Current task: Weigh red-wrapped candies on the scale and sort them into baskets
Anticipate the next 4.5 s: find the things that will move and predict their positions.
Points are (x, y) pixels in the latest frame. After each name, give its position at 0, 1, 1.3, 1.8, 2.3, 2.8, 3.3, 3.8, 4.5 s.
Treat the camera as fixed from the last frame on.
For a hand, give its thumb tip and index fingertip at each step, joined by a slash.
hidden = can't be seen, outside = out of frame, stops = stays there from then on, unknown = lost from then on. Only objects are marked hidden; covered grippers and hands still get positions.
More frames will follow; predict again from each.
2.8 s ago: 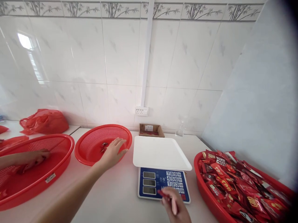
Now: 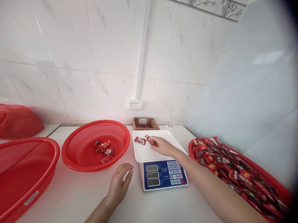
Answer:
small orange-red candy: hidden hidden hidden hidden (177, 142) (154, 133) (147, 134) (154, 139) (154, 139)
shiny dark candy: hidden hidden hidden hidden hidden hidden hidden (154, 132) (219, 189)
right hand: (150, 146)/(148, 140) (209, 162)/(204, 152) (221, 156)/(214, 153) (219, 155)/(215, 153) (172, 140)/(174, 140) (149, 135)/(148, 132) (145, 138)/(148, 140) (149, 135)/(152, 138) (218, 179)/(209, 187)

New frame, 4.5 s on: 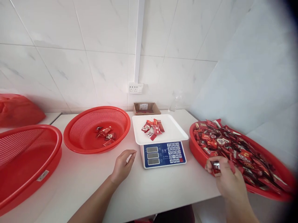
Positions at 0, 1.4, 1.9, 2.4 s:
left hand: (135, 154)/(137, 153) (165, 135)/(162, 126) (146, 139)/(146, 129) (103, 153)/(103, 145)
right hand: (216, 158)/(207, 164) (174, 173)/(172, 159) (174, 178)/(169, 170) (167, 174)/(164, 170)

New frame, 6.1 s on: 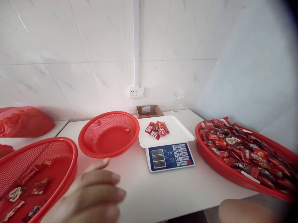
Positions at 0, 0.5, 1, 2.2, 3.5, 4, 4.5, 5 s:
dark red candy with white label: (149, 129) (149, 129) (149, 128) (97, 140) stops
red candy with white pattern: (155, 134) (155, 134) (156, 127) (118, 134) stops

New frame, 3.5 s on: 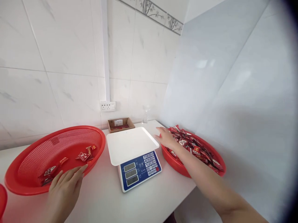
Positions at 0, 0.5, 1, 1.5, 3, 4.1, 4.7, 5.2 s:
bright red candy with gold print: hidden hidden hidden (167, 143) (122, 147) stops
dark maroon candy: hidden hidden hidden hidden (135, 139) (130, 145) stops
small red candy: hidden hidden hidden hidden (138, 132) (119, 143) stops
left hand: (80, 175)/(86, 166) (110, 176)/(112, 168) (111, 179)/(113, 171) (110, 181)/(112, 173) (105, 187)/(110, 178) (103, 193)/(105, 182) (107, 192)/(109, 181) (106, 193)/(108, 182)
right hand: (154, 136)/(154, 129) (171, 151)/(165, 140) (175, 139)/(173, 138) (169, 145)/(165, 141) (134, 136)/(134, 133) (168, 135)/(166, 129) (190, 145)/(186, 140) (185, 147)/(184, 143)

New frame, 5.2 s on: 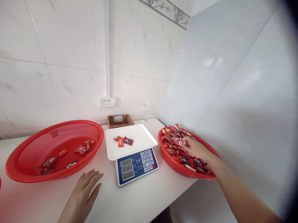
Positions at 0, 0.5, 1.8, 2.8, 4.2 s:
red candy with white lettering: hidden hidden (134, 133) (113, 183) (101, 187)
left hand: (100, 186)/(103, 176) (99, 186)/(102, 177) (90, 190)/(96, 180) (109, 184)/(108, 168) (96, 189)/(100, 185)
right hand: (183, 146)/(182, 142) (182, 137)/(184, 135) (130, 138)/(128, 133) (110, 196)/(101, 174) (129, 139)/(126, 137)

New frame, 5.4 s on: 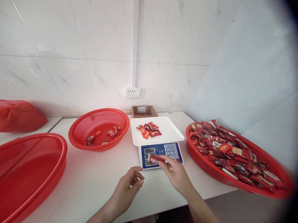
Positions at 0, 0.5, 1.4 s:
red candy with white lettering: (156, 159) (149, 128) (149, 129)
left hand: (144, 181)/(145, 173) (137, 180)/(138, 176) (130, 180)/(132, 177)
right hand: (159, 160)/(154, 157) (153, 126)/(153, 121) (186, 161)/(184, 158)

